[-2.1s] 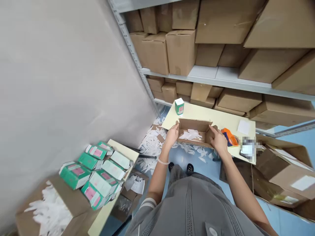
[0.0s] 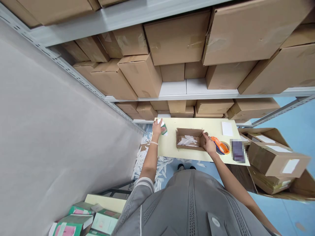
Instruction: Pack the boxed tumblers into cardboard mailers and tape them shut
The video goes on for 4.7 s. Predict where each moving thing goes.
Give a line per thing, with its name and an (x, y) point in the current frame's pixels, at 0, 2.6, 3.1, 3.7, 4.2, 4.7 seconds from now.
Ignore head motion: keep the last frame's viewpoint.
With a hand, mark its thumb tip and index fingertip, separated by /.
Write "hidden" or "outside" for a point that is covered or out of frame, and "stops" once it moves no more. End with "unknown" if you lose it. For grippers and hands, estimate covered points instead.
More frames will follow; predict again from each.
green and pink tumbler box: (162, 127) (192, 136) (191, 138) (189, 138) (190, 140) (190, 142)
left hand: (164, 128)/(162, 119) (180, 136)/(179, 136) unknown
right hand: (206, 143)/(204, 133) (204, 132)/(204, 135) (205, 131)/(201, 135) (202, 132)/(201, 135) (202, 139)/(200, 140) (203, 140)/(202, 136)

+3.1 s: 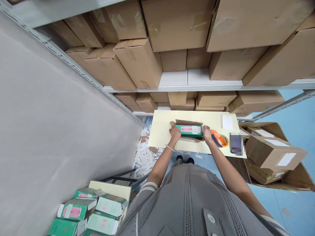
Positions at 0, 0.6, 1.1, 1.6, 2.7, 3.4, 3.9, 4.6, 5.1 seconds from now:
right hand: (204, 124)/(201, 128) (202, 125)/(200, 127) (201, 132)/(199, 133) (202, 133)/(201, 129) (201, 134)/(201, 131) (200, 142)/(199, 136) (201, 132)/(205, 125) (201, 135)/(197, 128) (199, 137)/(196, 130)

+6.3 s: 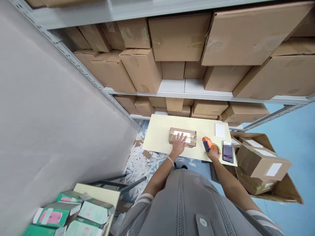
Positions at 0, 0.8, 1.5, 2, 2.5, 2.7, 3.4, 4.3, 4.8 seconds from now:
orange and blue tape dispenser: (210, 146) (196, 135) (186, 138) (186, 139) (186, 138) (185, 136) (180, 134) (184, 134) (184, 134)
left hand: (187, 144)/(187, 137) (182, 137)/(186, 136) (178, 131)/(180, 132) (178, 131)/(180, 131) (179, 134)/(180, 133) (178, 133)/(179, 131) (173, 131)/(172, 132) (169, 131)/(168, 134) (171, 131)/(169, 131)
right hand: (207, 152)/(209, 150) (201, 139)/(199, 138) (193, 139)/(191, 139) (193, 141)/(191, 140) (191, 138)/(191, 139) (188, 133)/(194, 138) (182, 131)/(187, 136) (185, 132)/(190, 135) (184, 132)/(189, 135)

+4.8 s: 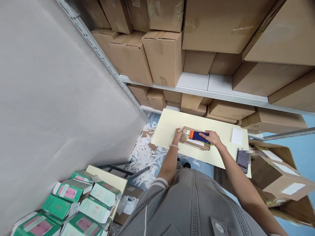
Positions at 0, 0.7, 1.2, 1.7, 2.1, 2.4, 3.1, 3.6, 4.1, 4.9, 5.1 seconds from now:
orange and blue tape dispenser: (200, 137) (200, 137) (202, 137) (213, 138) (226, 142) (234, 146) (224, 145) (224, 146) (224, 146) (224, 143) (224, 139)
left hand: (184, 130)/(181, 129) (188, 134)/(188, 128) (191, 140)/(191, 131) (191, 139)/(192, 131) (190, 139)/(191, 131) (190, 139)/(191, 131) (197, 143)/(197, 134) (213, 152)/(214, 142) (189, 147)/(192, 131) (188, 136)/(189, 129) (189, 131)/(189, 125)
right hand: (200, 134)/(204, 138) (200, 134)/(204, 138) (202, 134)/(206, 138) (211, 135)/(217, 140) (227, 138)/(233, 145) (234, 142)/(241, 148) (223, 142)/(228, 144) (224, 143)/(227, 145) (224, 144)/(228, 147) (224, 137)/(226, 144) (224, 133)/(226, 139)

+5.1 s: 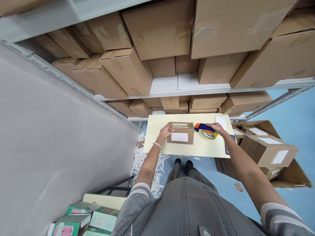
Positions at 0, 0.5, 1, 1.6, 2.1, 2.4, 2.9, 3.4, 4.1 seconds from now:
orange and blue tape dispenser: (207, 130) (202, 131) (203, 133) (201, 135) (202, 132) (201, 131) (204, 137) (205, 139) (204, 150)
left hand: (174, 131)/(173, 126) (171, 127)/(170, 128) (184, 146)/(185, 134) (185, 143)/(186, 133) (188, 139)/(188, 129) (189, 138)/(188, 128) unknown
right hand: (205, 124)/(209, 129) (203, 132)/(202, 128) (205, 131)/(203, 129) (204, 136)/(203, 132) (205, 134)/(204, 129) (204, 132)/(204, 128) (207, 140)/(206, 134) (209, 138)/(207, 137) (211, 151)/(210, 149)

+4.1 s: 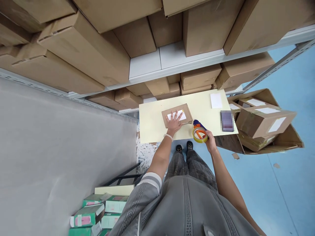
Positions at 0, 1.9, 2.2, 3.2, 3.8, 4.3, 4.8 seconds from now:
orange and blue tape dispenser: (200, 132) hidden (189, 130) (193, 136) (190, 141) (190, 138) (190, 135)
left hand: (184, 124)/(182, 113) (174, 127)/(180, 117) (173, 128)/(180, 118) (178, 124)/(184, 114) (175, 129)/(177, 117) (180, 126)/(178, 114) (180, 125)/(178, 113)

